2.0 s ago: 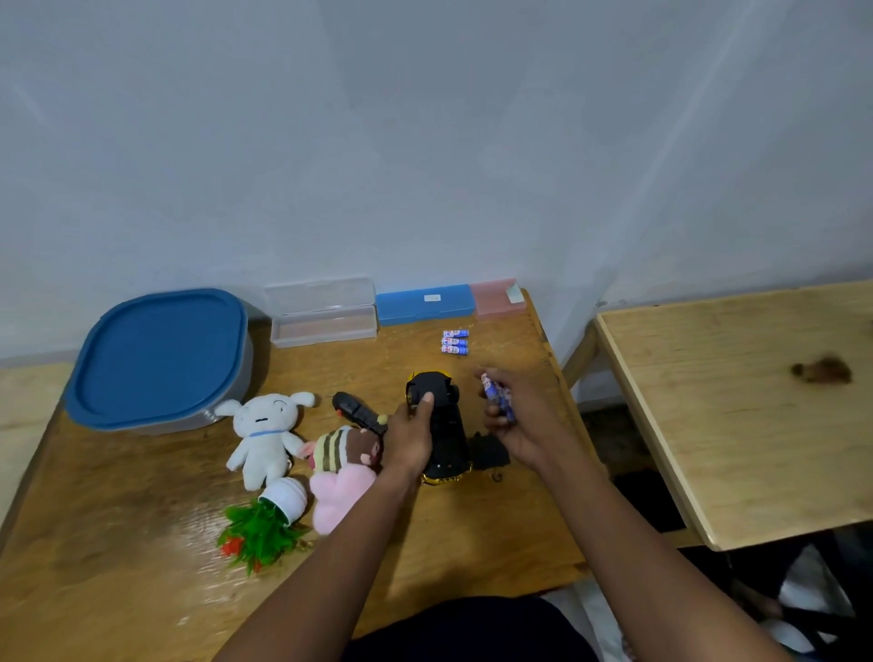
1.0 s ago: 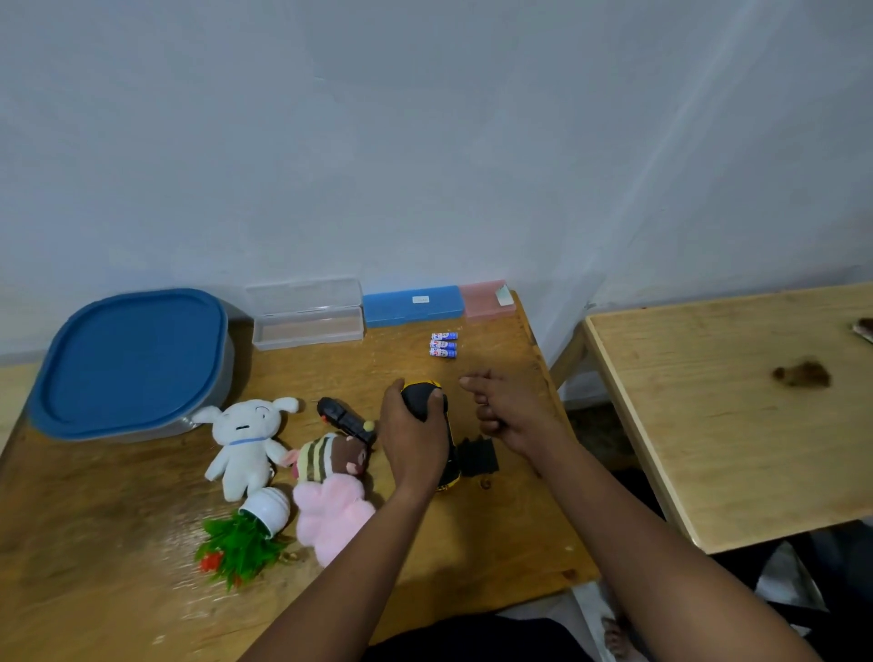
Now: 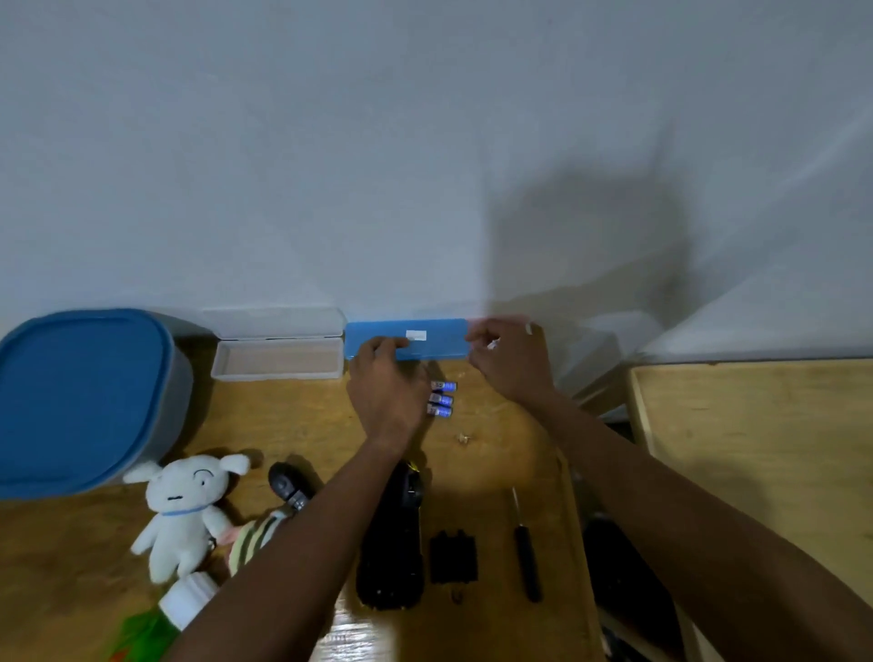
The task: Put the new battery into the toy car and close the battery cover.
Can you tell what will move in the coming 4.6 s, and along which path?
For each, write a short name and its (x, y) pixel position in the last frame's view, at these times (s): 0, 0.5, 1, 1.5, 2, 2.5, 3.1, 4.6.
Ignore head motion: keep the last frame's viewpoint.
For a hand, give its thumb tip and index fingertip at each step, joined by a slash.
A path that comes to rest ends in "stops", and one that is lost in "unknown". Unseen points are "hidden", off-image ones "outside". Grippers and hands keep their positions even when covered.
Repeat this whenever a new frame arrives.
bunch of blue and white batteries: (491, 345) (468, 341) (447, 337) (426, 333) hidden hidden (438, 366) (525, 318)
blue plastic pencil case: (409, 338) (389, 341) (391, 341) (388, 340) (390, 338) (391, 335) (397, 341) (403, 342)
left hand: (422, 363)/(402, 342) (380, 364)/(345, 338) (379, 357)/(344, 330) (376, 364)/(340, 343) (369, 366)/(367, 358) (369, 365)/(371, 358) (368, 374)/(354, 357) (478, 362)/(468, 357)
right hand: (474, 351)/(465, 342) (422, 361)/(410, 333) (437, 367)/(435, 353) (410, 333)/(411, 328) (428, 329)/(423, 331) (415, 322)/(416, 323) (421, 361)/(418, 345) (518, 312)/(517, 315)

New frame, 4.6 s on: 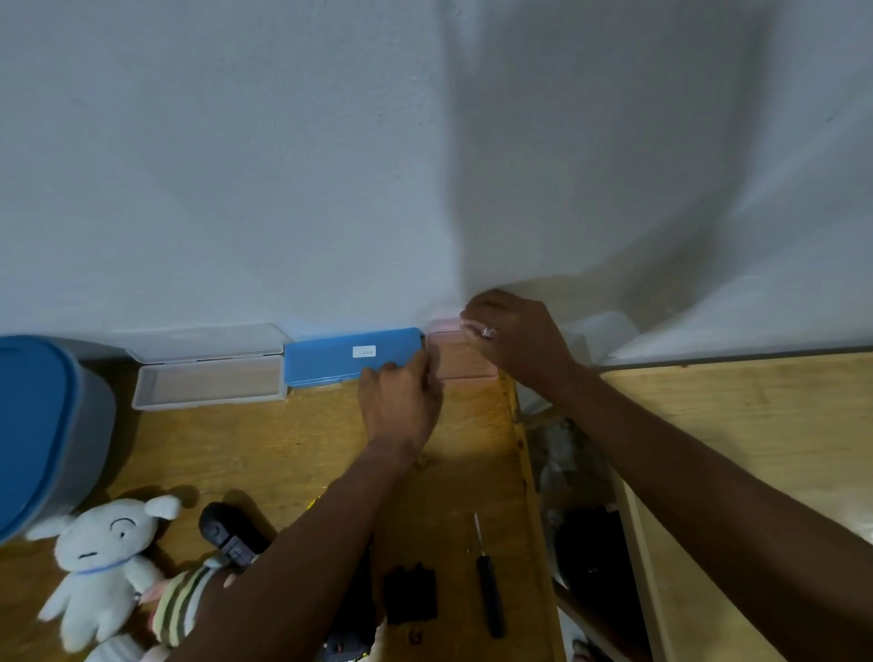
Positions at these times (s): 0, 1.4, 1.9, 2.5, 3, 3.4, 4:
black and yellow toy car: (355, 607) (355, 607) (355, 607) (346, 579) (340, 551) (309, 538) (307, 556)
bunch of blue and white batteries: (483, 330) (447, 360) (439, 348) stops
left hand: (435, 377)/(425, 371) (431, 373)/(426, 370) (365, 433)/(364, 410) (316, 557)/(312, 536) (320, 535)/(327, 506) (270, 516)/(317, 506) (270, 525)/(324, 532)
right hand: (475, 324)/(475, 326) (461, 369)/(453, 355) (437, 423)/(431, 395) (374, 505)/(377, 491) (364, 497)/(354, 509) (380, 446)/(383, 431) (384, 443)/(392, 429)

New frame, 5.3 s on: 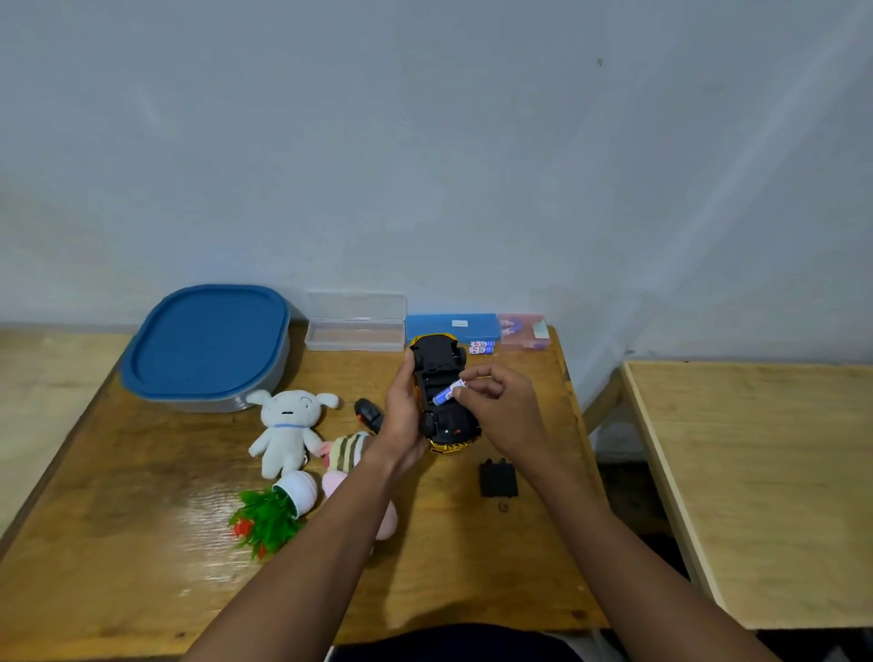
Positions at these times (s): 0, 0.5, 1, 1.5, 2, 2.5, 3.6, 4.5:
black and yellow toy car: (443, 390) (435, 386) (436, 379) (437, 370) (443, 367) (440, 378) (434, 372) (456, 368)
blue and white AA battery: (480, 351) (480, 351) (480, 351) (480, 351) (473, 347) (470, 345) (445, 373) (461, 369)
left hand: (414, 353)/(461, 361) (406, 350)/(452, 355) (398, 347)/(451, 355) (399, 343)/(449, 348) (406, 344)/(451, 351) (400, 351)/(451, 356) (403, 342)/(450, 348) (425, 344)/(470, 350)
right hand: (457, 392)/(461, 380) (452, 386)/(457, 373) (457, 388)/(462, 384) (482, 356)/(479, 353) (480, 352)/(476, 349) (474, 344)/(470, 335) (436, 373)/(445, 350) (448, 372)/(484, 330)

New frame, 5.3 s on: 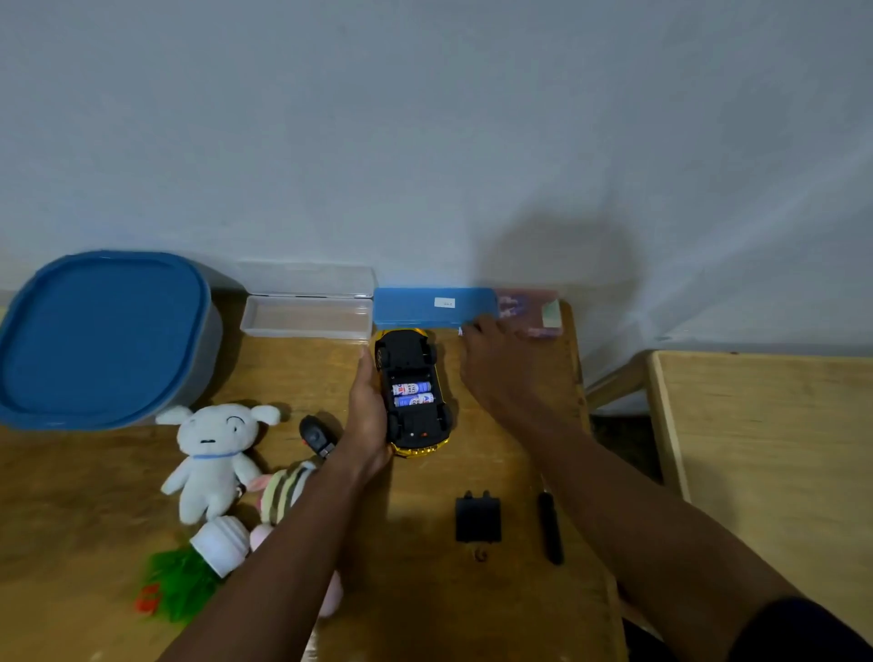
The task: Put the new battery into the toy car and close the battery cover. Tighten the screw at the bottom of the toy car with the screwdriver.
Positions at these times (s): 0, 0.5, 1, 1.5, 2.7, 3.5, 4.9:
black and yellow toy car: (412, 390) (408, 416) (423, 443) (406, 447) (391, 451) (409, 447) (425, 525)
blue and white AA battery: (415, 400) (408, 426) (424, 456) (407, 462) (393, 467) (411, 462) (427, 534)
blue and white AA battery: (412, 388) (405, 413) (421, 439) (406, 444) (387, 450) (406, 444) (430, 522)
blue and white AA battery: (462, 330) (463, 341) (484, 420) (425, 439) (387, 449) (403, 457) (435, 506)
left hand: (368, 349)/(430, 366) (378, 368)/(434, 385) (406, 421)/(439, 415) (372, 419)/(413, 401) (362, 421)/(413, 412) (374, 417)/(419, 399) (431, 510)/(430, 483)
right hand: (473, 350)/(470, 337) (465, 347)/(463, 344) (491, 435)/(495, 414) (439, 452)/(452, 440) (393, 459)/(407, 442) (416, 456)/(425, 454) (480, 549)/(481, 504)

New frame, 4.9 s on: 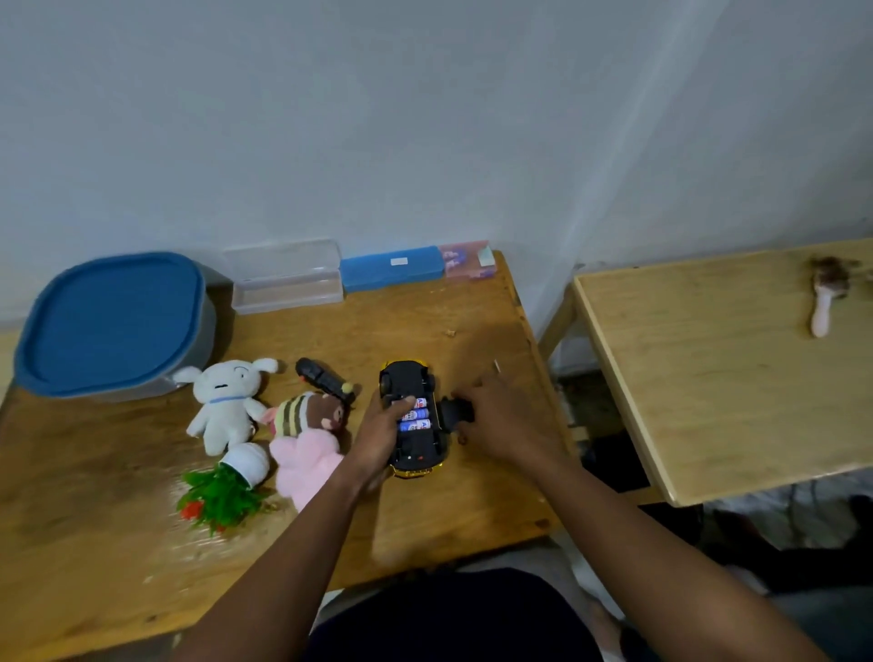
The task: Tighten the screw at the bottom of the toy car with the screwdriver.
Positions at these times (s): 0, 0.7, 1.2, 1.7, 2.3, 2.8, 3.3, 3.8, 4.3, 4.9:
black and yellow toy car: (412, 418) (409, 434) (409, 441) (409, 443) (410, 441) (439, 417) (446, 410) stops
blue and white AA battery: (415, 424) (409, 443) (410, 456) hidden hidden hidden hidden hidden hidden hidden
blue and white AA battery: (415, 414) (409, 432) hidden hidden hidden hidden hidden hidden hidden hidden
blue and white AA battery: (417, 403) (407, 421) hidden hidden hidden hidden hidden hidden hidden hidden
black battery cover: (456, 412) (434, 390) (408, 437) (409, 441) (409, 440) (439, 413) stops
left hand: (413, 401)/(411, 388) (400, 404)/(428, 414) (395, 406)/(425, 410) (396, 407)/(427, 412) (403, 414)/(424, 417) (434, 398)/(434, 388) (444, 390)/(450, 380) stops
right hand: (457, 424)/(453, 396) (457, 387)/(449, 375) (425, 418)/(411, 416) (423, 421)/(408, 421) (415, 424)/(409, 416) (467, 389)/(480, 382) (495, 385)/(499, 385) (493, 385)/(494, 386) (476, 374)/(478, 374) (457, 391)/(457, 391)

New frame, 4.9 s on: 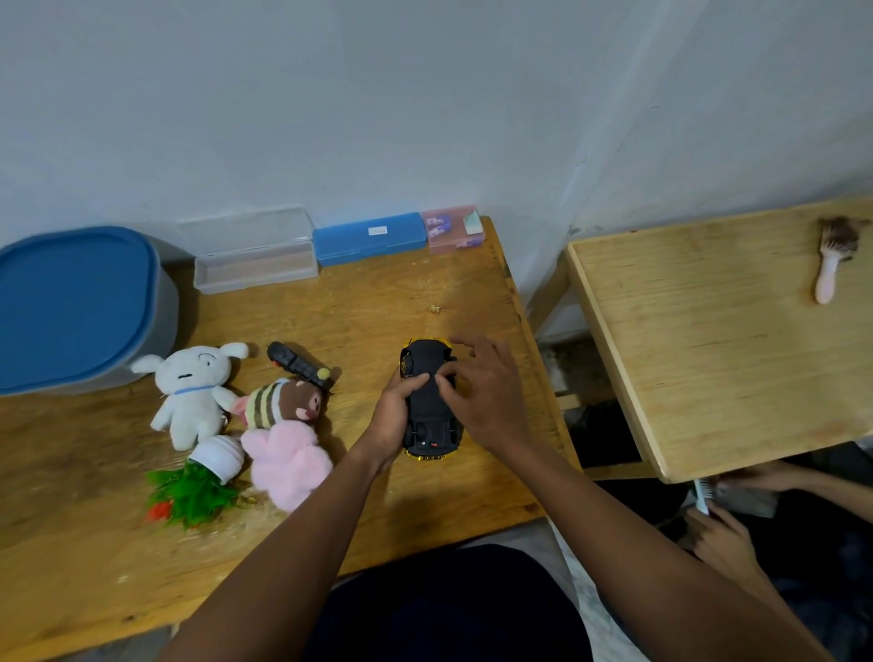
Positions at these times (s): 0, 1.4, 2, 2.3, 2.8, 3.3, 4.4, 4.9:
black and yellow toy car: (430, 399) (430, 399) (430, 399) (429, 399) (432, 398) (428, 400) (399, 400) (392, 388)
black battery cover: (428, 397) (430, 398) (430, 398) (429, 398) (432, 397) (428, 399) (401, 397) (394, 387)
black-handled screwdriver: (490, 364) (490, 364) (490, 364) (490, 364) (490, 364) (490, 364) (446, 380) (431, 376)
left hand: (427, 376)/(431, 363) (426, 378)/(430, 363) (427, 378)/(431, 360) (427, 378)/(431, 359) (428, 377)/(433, 360) (424, 380)/(428, 361) (397, 373)/(405, 369) (387, 360)/(396, 355)
right hand: (442, 376)/(442, 375) (441, 369)/(440, 365) (439, 369)/(440, 366) (439, 369)/(441, 369) (442, 366)/(440, 364) (435, 368)/(433, 365) (440, 382)/(433, 375) (419, 377)/(414, 370)

